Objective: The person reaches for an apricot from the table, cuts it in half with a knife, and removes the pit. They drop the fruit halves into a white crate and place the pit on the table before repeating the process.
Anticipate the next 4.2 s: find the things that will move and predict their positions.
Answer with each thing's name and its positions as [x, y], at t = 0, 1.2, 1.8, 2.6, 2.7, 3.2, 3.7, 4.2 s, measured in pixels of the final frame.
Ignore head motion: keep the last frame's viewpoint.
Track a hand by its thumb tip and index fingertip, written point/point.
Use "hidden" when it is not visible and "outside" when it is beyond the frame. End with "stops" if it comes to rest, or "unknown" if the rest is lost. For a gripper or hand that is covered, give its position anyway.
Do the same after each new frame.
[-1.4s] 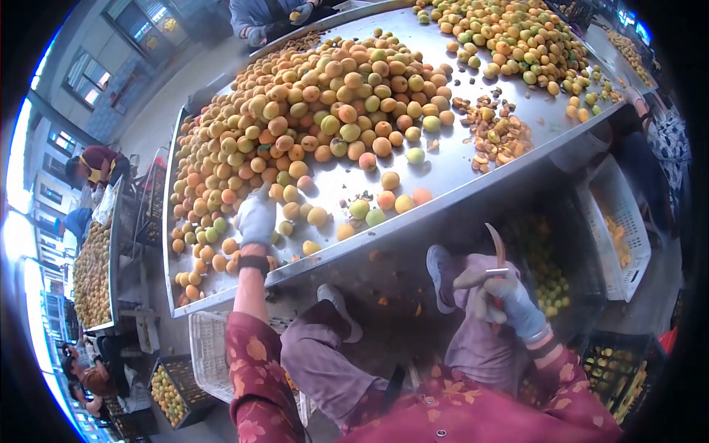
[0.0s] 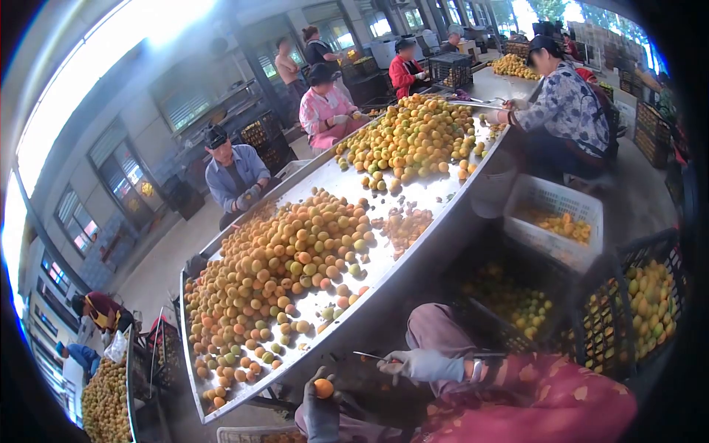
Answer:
small curved knife: [371, 357] [372, 376] [373, 382] [367, 387] [367, 389] [365, 396] [366, 396] [367, 401]
orange apricot: [322, 388] [334, 404] [340, 408] [341, 411] [343, 412] [337, 414] [341, 411] [353, 411]
left hand: [304, 383]/[316, 371] [326, 412]/[331, 385] [325, 414]/[330, 393] [324, 419]/[340, 390] [325, 419]/[343, 391] [319, 421]/[343, 392] [345, 421]/[334, 396] [358, 418]/[350, 399]
right hand: [380, 367]/[382, 370] [381, 386]/[384, 388] [385, 393]/[383, 392] [382, 397]/[375, 397] [383, 398]/[378, 399] [378, 403]/[376, 404] [379, 402]/[377, 403] [380, 409]/[382, 410]

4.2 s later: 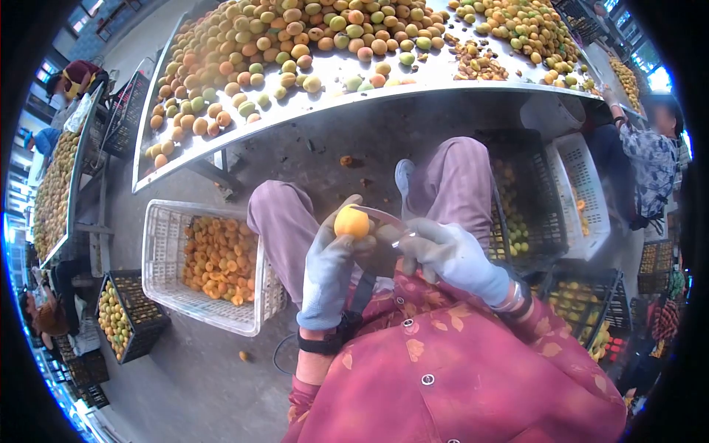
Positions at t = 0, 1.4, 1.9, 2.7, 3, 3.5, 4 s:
small curved knife: [384, 217] [367, 208] [359, 215] hidden hidden [374, 207] [406, 198]
orange apricot: [351, 224] [363, 242] [364, 246] hidden hidden [384, 248] [370, 239]
left hand: [357, 237]/[353, 201] [378, 248]/[367, 219] [379, 246]/[369, 232] [392, 253]/[392, 245] [396, 249]/[393, 238] [389, 243]/[382, 223] [387, 240]/[373, 213]
right hand: [404, 239]/[394, 241] [387, 235]/[375, 195] [390, 241]/[373, 212] [399, 253]/[376, 216] [407, 256]/[382, 232] [414, 237]/[379, 224] [425, 217]/[396, 202]

